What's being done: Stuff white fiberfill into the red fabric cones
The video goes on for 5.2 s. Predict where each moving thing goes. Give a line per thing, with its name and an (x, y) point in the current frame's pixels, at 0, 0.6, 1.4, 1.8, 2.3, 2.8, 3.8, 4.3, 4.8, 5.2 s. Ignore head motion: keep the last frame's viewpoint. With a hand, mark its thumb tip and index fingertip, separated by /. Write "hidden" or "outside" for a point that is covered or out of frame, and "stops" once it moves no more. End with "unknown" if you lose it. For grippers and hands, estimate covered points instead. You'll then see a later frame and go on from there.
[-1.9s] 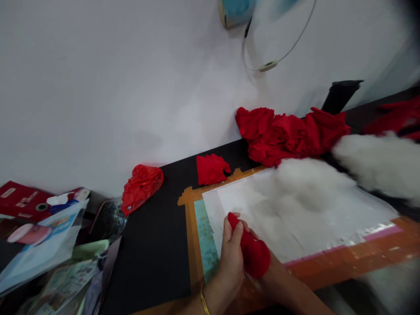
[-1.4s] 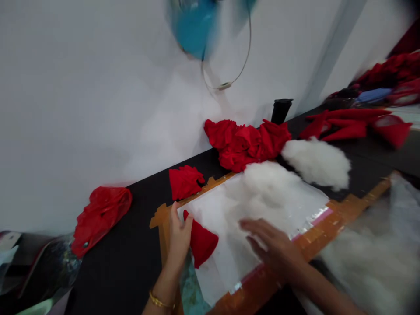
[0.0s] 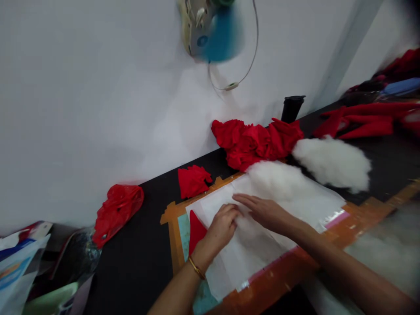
red fabric cone: (196, 231) (196, 231) (196, 231) (196, 231) (196, 231) (196, 231) (196, 231) (193, 248) (206, 236) (215, 245)
white fiberfill wad: (243, 220) (230, 212) (236, 224) (237, 224) (233, 223) (238, 215) (219, 229) (221, 243) (225, 255) hidden
left hand: (230, 224)/(244, 219) (230, 208)/(232, 210) (228, 223)/(228, 223) (233, 227)/(232, 221) (228, 222)/(228, 215) (237, 228)/(235, 211) (214, 232)/(213, 221) (203, 233)/(206, 230) (224, 230)/(227, 230) (220, 245)/(204, 224)
right hand: (255, 210)/(238, 205) (243, 221)/(236, 204) (244, 220)/(246, 222) (242, 215)/(244, 218) (239, 220)/(237, 214) (244, 207)/(243, 209) (241, 232)/(226, 218) (228, 239)/(231, 249) (230, 251)/(221, 241) (229, 239)/(221, 240)

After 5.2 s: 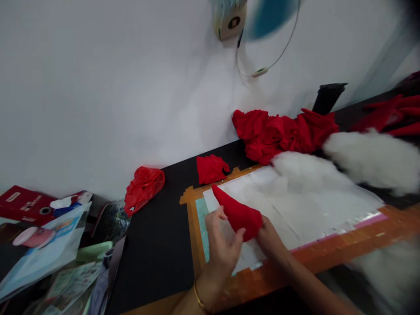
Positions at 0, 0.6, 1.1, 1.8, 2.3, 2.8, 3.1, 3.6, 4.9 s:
red fabric cone: (240, 215) (224, 217) (219, 212) (237, 213) (230, 211) (208, 205) (219, 204) (221, 211) (230, 212)
left hand: (238, 223)/(223, 203) (225, 206)/(213, 199) (223, 208)/(207, 198) (237, 222)/(226, 203) (222, 208)/(223, 206) (200, 201)/(206, 198) (216, 205)/(217, 203) (213, 209)/(224, 207) (226, 209)/(229, 209)
right hand: (246, 220)/(238, 220) (225, 222)/(221, 209) (231, 221)/(230, 214) (235, 231)/(230, 223) (228, 229)/(221, 223) (245, 232)/(241, 218) (230, 235)/(218, 222) (227, 240)/(216, 230) (240, 224)/(233, 204)

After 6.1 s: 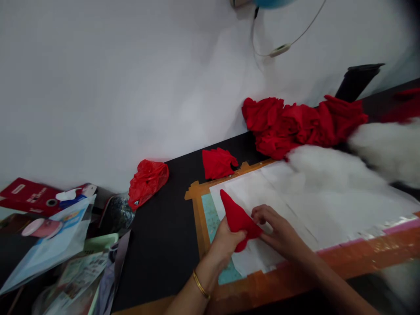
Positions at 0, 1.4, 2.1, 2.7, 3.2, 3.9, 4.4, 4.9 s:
red fabric cone: (238, 220) (252, 223) (244, 221) (249, 217) outside hidden hidden hidden
left hand: (247, 232)/(243, 217) (254, 232)/(247, 215) (251, 228)/(235, 204) (225, 219)/(217, 205) (218, 213)/(214, 205) (210, 165)/(207, 159) (215, 172)/(213, 175) (204, 177)/(207, 178)
right hand: (257, 228)/(256, 226) (252, 209)/(241, 199) (258, 221)/(258, 199) (249, 218)/(248, 212) outside (305, 193)/(297, 192) (310, 188)/(301, 188) (284, 188)/(282, 191)

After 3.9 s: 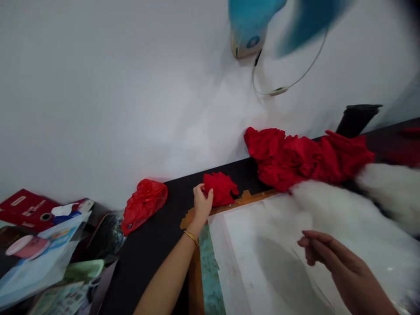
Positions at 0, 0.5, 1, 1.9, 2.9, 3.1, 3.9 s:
red fabric cone: (215, 186) hidden hidden (246, 255) (253, 261) (250, 258) (271, 269)
small white fiberfill tuft: hidden hidden (290, 230) (298, 262) (270, 282) hidden hidden
left hand: (210, 191)/(207, 185) (214, 202)/(212, 205) (204, 204)/(206, 205) (242, 262)/(248, 254) (258, 270)/(259, 259) (255, 270)/(264, 262) outside/(295, 286)
right hand: (313, 241)/(305, 237) (319, 237)/(309, 232) (290, 230)/(287, 232) (290, 257)/(291, 262) (277, 286)/(275, 290) (270, 284)/(257, 274) (270, 296)/(270, 305)

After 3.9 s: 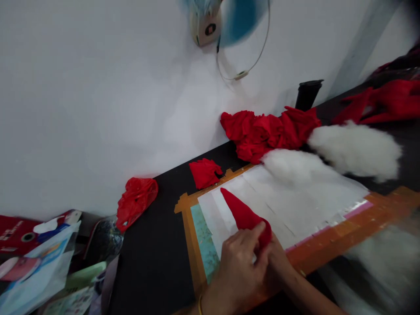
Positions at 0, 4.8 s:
red fabric cone: (247, 219) (225, 237)
left hand: (260, 248)/(262, 223) (210, 219)/(214, 218)

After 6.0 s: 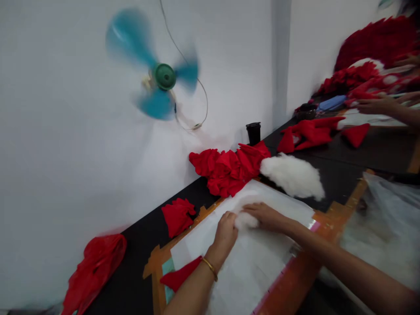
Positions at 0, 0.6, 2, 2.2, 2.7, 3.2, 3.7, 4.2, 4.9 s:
white fiberfill wad: (245, 220) (213, 231) (224, 254) (223, 251) (221, 259) (224, 257) (230, 256) (234, 252) (220, 268)
left hand: (234, 229)/(241, 222) (208, 238)/(206, 225) (206, 254)/(210, 253) (209, 253)/(211, 250) (203, 261)/(206, 257) (210, 266)/(219, 260) (226, 279)/(223, 252) (225, 269)/(227, 262) (214, 279)/(216, 270)
right hand: (256, 218)/(241, 211) (232, 231)/(223, 214) (240, 240)/(235, 240) (230, 250)/(227, 230) (235, 250)/(230, 252) (234, 257)/(234, 261) (239, 264)/(239, 257) (247, 261)/(245, 258) (229, 277)/(220, 268)

